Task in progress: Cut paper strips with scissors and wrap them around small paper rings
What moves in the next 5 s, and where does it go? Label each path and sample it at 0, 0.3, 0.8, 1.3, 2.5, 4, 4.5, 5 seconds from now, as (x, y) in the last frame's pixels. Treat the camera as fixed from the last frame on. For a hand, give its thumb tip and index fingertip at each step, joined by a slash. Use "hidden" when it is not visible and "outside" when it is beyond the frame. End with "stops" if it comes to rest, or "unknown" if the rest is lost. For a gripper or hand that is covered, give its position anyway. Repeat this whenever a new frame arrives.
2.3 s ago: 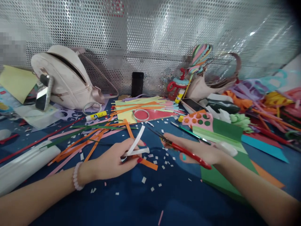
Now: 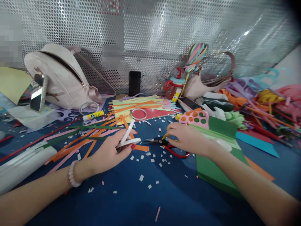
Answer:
looped white paper strip: (126, 139) (126, 137) (128, 137) (137, 147) (137, 150) (137, 152) stops
orange paper strip: (142, 148) (140, 145) (140, 145) (140, 161) stops
left hand: (131, 145)/(135, 138) (129, 143)/(133, 134) (130, 144)/(136, 134) (131, 157)/(139, 150) (132, 157)/(136, 154) (133, 159)/(136, 156) (133, 159)/(136, 157) (133, 160)/(138, 155)
right hand: (167, 140)/(166, 140) (153, 140)/(151, 142) (154, 139)/(154, 140) (149, 160)/(147, 162) (150, 158)/(145, 161) (150, 161)/(144, 165) (147, 162)/(144, 168) (148, 162)/(144, 164)

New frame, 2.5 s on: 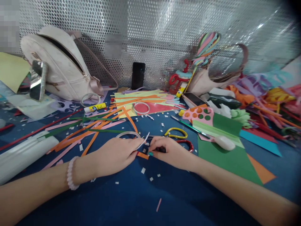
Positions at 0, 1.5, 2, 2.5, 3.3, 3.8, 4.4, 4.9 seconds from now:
looped white paper strip: (141, 143) (140, 145) (141, 146) (141, 147) (143, 140) (126, 124) stops
orange paper strip: (142, 155) (142, 156) (141, 156) (141, 156) (142, 153) (156, 127) (157, 122) (154, 124)
left hand: (135, 150)/(140, 148) (136, 152)/(139, 150) (136, 152)/(139, 150) (136, 153)/(141, 149) (137, 152)/(144, 139) (129, 130)/(132, 119) (129, 133)/(135, 123) (130, 131)/(135, 120)
right hand: (153, 152)/(148, 155) (153, 155)/(147, 159) (151, 156)/(147, 162) (151, 156)/(147, 158) (148, 154)/(145, 155) (181, 124)/(177, 121) (193, 107)/(191, 105) (183, 142)/(171, 137)

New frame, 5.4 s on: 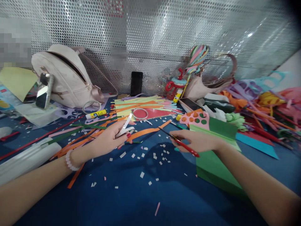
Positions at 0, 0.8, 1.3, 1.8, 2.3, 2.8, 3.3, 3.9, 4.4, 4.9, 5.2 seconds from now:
scissors with red and yellow handles: (178, 142) (165, 149) (163, 149) (168, 134) (166, 127) (164, 130) stops
looped white paper strip: (124, 129) (136, 148) (137, 149) (136, 149) (139, 162) (132, 149) (129, 139) (125, 133) (129, 142) stops
orange paper strip: (150, 131) (151, 158) (152, 160) (154, 160) (163, 177) (161, 166) (155, 149) (147, 148) (141, 150) stops
left hand: (130, 135)/(133, 123) (136, 154)/(145, 150) (137, 156)/(146, 153) (135, 155)/(145, 151) (134, 169)/(151, 168) (133, 156)/(145, 146) (132, 146)/(140, 136) (133, 142)/(136, 128) (134, 149)/(139, 134) stops
right hand: (176, 149)/(177, 146) (168, 157)/(158, 158) (159, 161)/(165, 159) (168, 138)/(171, 147) (172, 130)/(167, 126) (158, 124)/(154, 122) (155, 120)/(155, 121) (146, 141)/(144, 139) (142, 143)/(139, 147) (143, 143)/(140, 148) (143, 144)/(141, 150)

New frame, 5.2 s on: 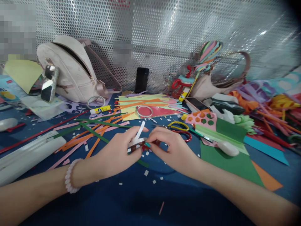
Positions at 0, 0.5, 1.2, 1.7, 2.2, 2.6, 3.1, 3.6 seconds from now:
orange paper strip: (149, 149) (144, 142) (145, 144) (145, 145) stops
left hand: (140, 148)/(147, 132) (139, 143)/(146, 129) (139, 143)/(146, 127) (140, 145)/(146, 129) (141, 142)/(144, 131) (141, 145)/(146, 131) stops
right hand: (151, 143)/(148, 148) (151, 142)/(145, 142) (152, 140)/(146, 141) (151, 141)/(149, 143) (148, 145)/(145, 148) (149, 147)/(147, 149) (153, 150)/(148, 154) (151, 154)/(149, 158)

